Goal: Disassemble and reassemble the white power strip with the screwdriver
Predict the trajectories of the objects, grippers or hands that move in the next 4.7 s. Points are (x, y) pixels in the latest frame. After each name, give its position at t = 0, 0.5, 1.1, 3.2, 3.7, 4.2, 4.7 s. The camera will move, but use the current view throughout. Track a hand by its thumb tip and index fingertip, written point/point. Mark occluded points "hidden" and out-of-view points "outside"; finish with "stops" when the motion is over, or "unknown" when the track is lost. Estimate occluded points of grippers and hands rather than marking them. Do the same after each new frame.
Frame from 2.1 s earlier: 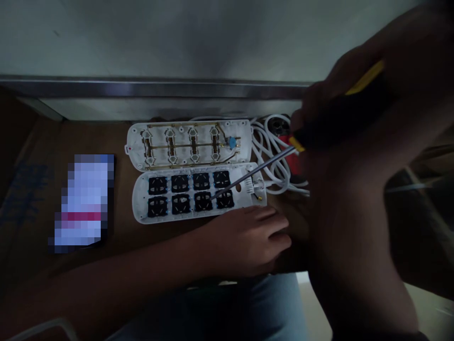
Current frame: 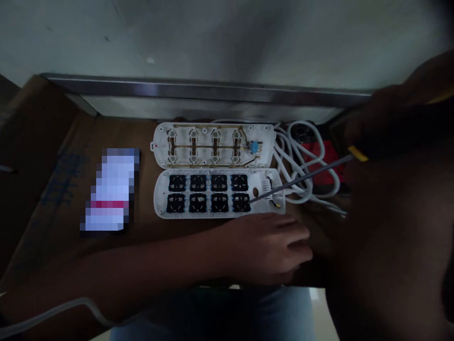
black and yellow screwdriver: hidden hidden (437, 125) (286, 121) (292, 114) (327, 102) (343, 146)
white power strip back cover: (214, 145) (214, 145) (214, 145) (210, 147) (213, 143) (213, 136) (205, 160)
left hand: (304, 267)/(293, 258) (301, 265)/(290, 258) (314, 281)/(303, 263) unknown

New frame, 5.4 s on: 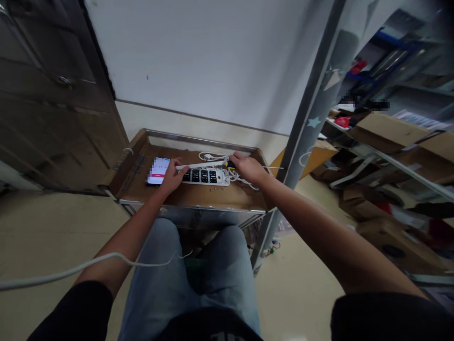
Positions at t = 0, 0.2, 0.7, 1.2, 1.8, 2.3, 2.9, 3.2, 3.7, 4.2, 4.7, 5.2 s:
black and yellow screwdriver: (231, 164) (231, 164) (230, 178) (228, 181) (229, 182) (229, 180) (226, 174) (225, 173) (226, 172) (227, 176) (229, 176) (231, 168)
white power strip back cover: (203, 165) (203, 169) (206, 172) (206, 173) (205, 175) (205, 175) (204, 175) (204, 175) (204, 174) (209, 174) (205, 173) (204, 173)
left hand: (186, 167)/(179, 167) (188, 172)/(179, 171) (194, 181)/(185, 170) (194, 185)/(190, 164) (193, 187)/(192, 165) (193, 187)/(193, 166) (194, 186)/(193, 165) (195, 185)/(193, 165) (201, 185)/(197, 165) (213, 182)/(207, 165) (224, 184)/(221, 167) (223, 185)/(222, 168)
right hand: (230, 171)/(230, 163) (231, 177)/(230, 168) (232, 187)/(229, 178) (229, 189)/(228, 178) (228, 189)/(229, 179) (227, 186)/(228, 177) (222, 180)/(222, 172) (222, 179)/(222, 172) (221, 178)/(221, 171) (222, 181)/(223, 173) (225, 181)/(227, 177) (226, 173)/(231, 172)

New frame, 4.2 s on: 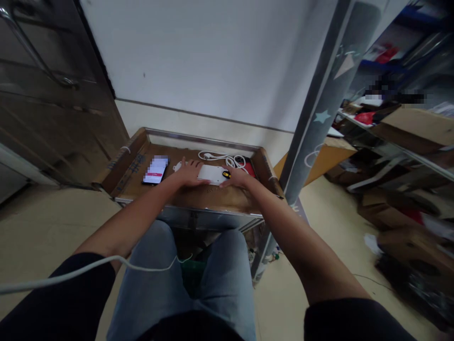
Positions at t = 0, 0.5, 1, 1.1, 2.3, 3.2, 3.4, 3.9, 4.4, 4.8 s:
black and yellow screwdriver: (227, 175) (229, 175) (230, 167) (234, 161) (260, 213) stops
left hand: (211, 182)/(206, 164) (222, 184)/(220, 166) (222, 185)/(222, 167) (222, 185)/(222, 167) (222, 184)/(221, 166) stops
right hand: (221, 181)/(223, 172) (224, 181)/(227, 176) (224, 173)/(230, 171) (229, 168)/(233, 168) (270, 209)/(263, 215) (271, 208)/(262, 215) stops

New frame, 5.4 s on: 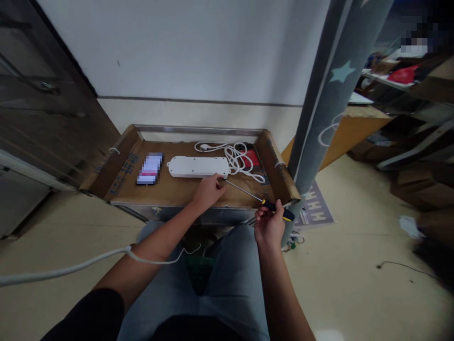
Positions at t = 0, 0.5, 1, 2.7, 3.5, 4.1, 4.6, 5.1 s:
black and yellow screwdriver: (267, 204) (275, 215) (276, 223) (248, 201) (248, 201) (249, 201) (275, 194) (279, 185)
small metal screw: hidden hidden hidden (206, 183) (205, 180) (206, 178) (223, 174) (227, 169)
left hand: (226, 186)/(224, 179) (221, 189)/(224, 188) (221, 186)/(222, 187) (207, 179)/(204, 180) (202, 176)/(203, 175) (206, 178)/(207, 175) (215, 164)/(223, 156) (225, 178)/(232, 164)
right hand: (279, 197)/(269, 205) (291, 212)/(280, 217) (292, 221)/(280, 225) (258, 196)/(249, 202) unknown

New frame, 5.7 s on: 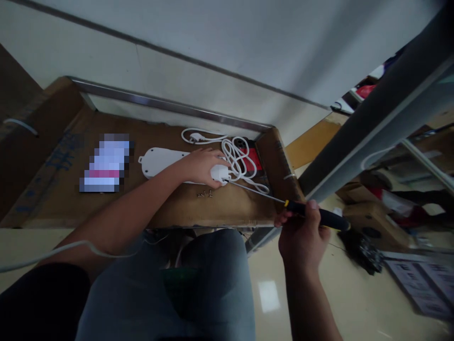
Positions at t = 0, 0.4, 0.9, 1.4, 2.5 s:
right hand: (313, 199)/(299, 207) (314, 197)/(302, 206) (310, 196)/(299, 204) (317, 194)/(308, 204) (308, 191)/(298, 200)

